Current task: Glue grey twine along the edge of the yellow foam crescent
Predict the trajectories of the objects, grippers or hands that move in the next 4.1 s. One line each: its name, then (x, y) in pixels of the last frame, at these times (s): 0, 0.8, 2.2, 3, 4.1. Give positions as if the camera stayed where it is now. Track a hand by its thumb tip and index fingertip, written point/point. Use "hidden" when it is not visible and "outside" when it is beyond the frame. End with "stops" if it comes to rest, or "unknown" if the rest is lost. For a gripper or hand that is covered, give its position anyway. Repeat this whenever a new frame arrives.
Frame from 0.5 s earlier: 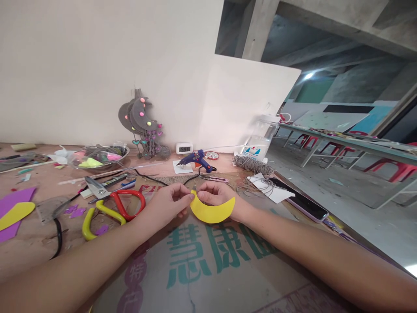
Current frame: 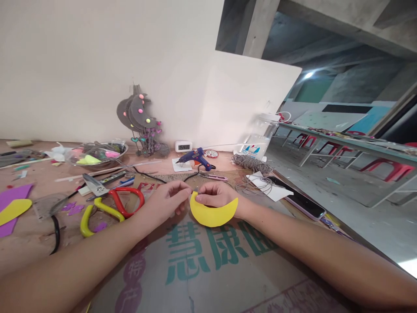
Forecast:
yellow foam crescent: (213, 217) (211, 220) (212, 211) (213, 211) (199, 226)
right hand: (195, 199)/(198, 202) (195, 199)/(196, 204) (200, 187)/(196, 189) (197, 195)/(190, 203) (197, 191)/(199, 195)

